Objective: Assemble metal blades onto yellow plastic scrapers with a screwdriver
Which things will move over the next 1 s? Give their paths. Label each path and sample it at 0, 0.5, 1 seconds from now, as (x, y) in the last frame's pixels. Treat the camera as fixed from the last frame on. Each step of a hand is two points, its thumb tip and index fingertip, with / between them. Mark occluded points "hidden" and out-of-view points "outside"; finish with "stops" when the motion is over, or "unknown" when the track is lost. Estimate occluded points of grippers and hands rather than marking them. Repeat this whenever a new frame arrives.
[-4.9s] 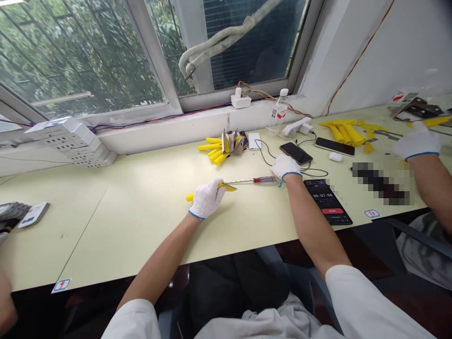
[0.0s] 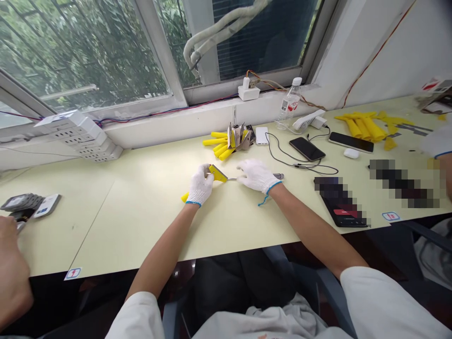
red-handled screwdriver: (256, 178) (234, 180) hidden
right hand: (239, 177)/(242, 173) (226, 184)/(223, 175) (229, 185)/(217, 174)

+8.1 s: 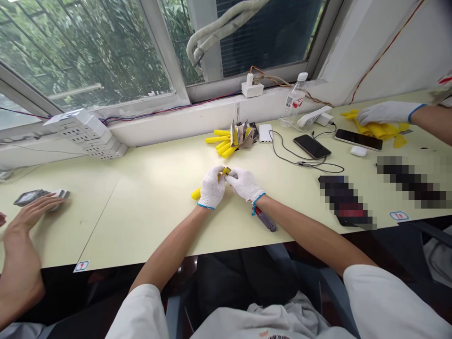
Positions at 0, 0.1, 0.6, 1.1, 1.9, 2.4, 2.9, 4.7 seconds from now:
yellow plastic scraper: (213, 182) (214, 182) (215, 180) (204, 178) (215, 182) (215, 180) (213, 180) (207, 165)
cardboard packaging card: hidden hidden hidden hidden (248, 146) (243, 150) (244, 150) (224, 168)
left hand: (221, 176)/(224, 169) (221, 176)/(224, 169) (222, 174)/(224, 168) (212, 171)/(212, 163) (224, 178)/(226, 171) (225, 177)/(227, 171) (223, 176)/(224, 169) (216, 166)/(213, 163)
right hand: (226, 171)/(228, 179) (226, 172)/(229, 179) (226, 173)/(229, 177) (249, 164)/(254, 166) (239, 161)/(239, 150) (236, 161)/(241, 153) (235, 156)/(241, 153) unknown

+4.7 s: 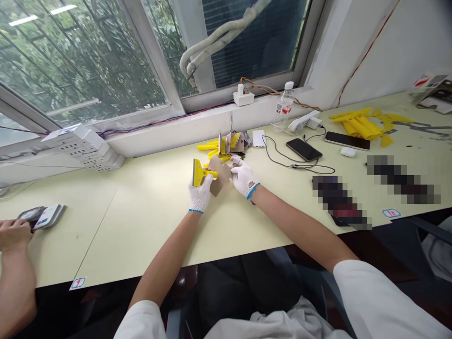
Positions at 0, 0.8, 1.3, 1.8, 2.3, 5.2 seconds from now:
yellow plastic scraper: (203, 173) (207, 172) (229, 186) (225, 195) (228, 192) (216, 178)
cardboard packaging card: (220, 175) (212, 175) (217, 166) (205, 171) (210, 169) (217, 179)
left hand: (211, 174)/(208, 171) (210, 175)/(212, 178) (212, 177)/(217, 170) (204, 172)/(210, 169) (208, 174)/(208, 172) (215, 189)/(213, 167)

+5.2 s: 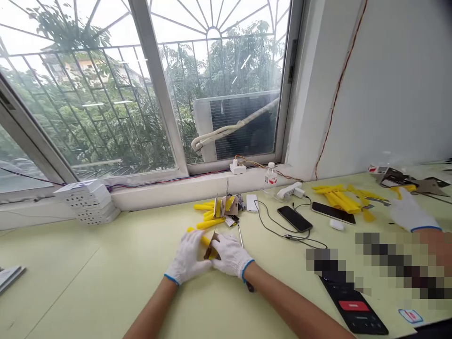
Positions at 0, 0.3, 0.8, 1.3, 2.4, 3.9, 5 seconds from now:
yellow plastic scraper: (210, 246) (214, 251) (216, 255) (219, 258) (213, 255) (210, 223) (210, 223)
red-handled screwdriver: (242, 247) (242, 247) (242, 247) (242, 247) (242, 247) (242, 247) (252, 232)
yellow plastic scraper: (192, 231) (192, 231) (192, 231) (192, 231) (192, 231) (225, 236) (210, 246)
cardboard packaging card: (211, 248) (213, 250) (216, 262) (215, 257) (209, 257) (201, 227) (201, 227)
left hand: (208, 260)/(208, 233) (217, 271)/(218, 236) (208, 273)/(217, 244) (205, 262)/(213, 243) (197, 251)/(203, 245) (205, 256)/(204, 234) (208, 259)/(214, 250)
right hand: (211, 261)/(210, 250) (217, 267)/(209, 247) (217, 282)/(210, 258) (219, 271)/(219, 259) (223, 267)/(224, 261) (231, 242)/(231, 241) (249, 235)/(251, 229)

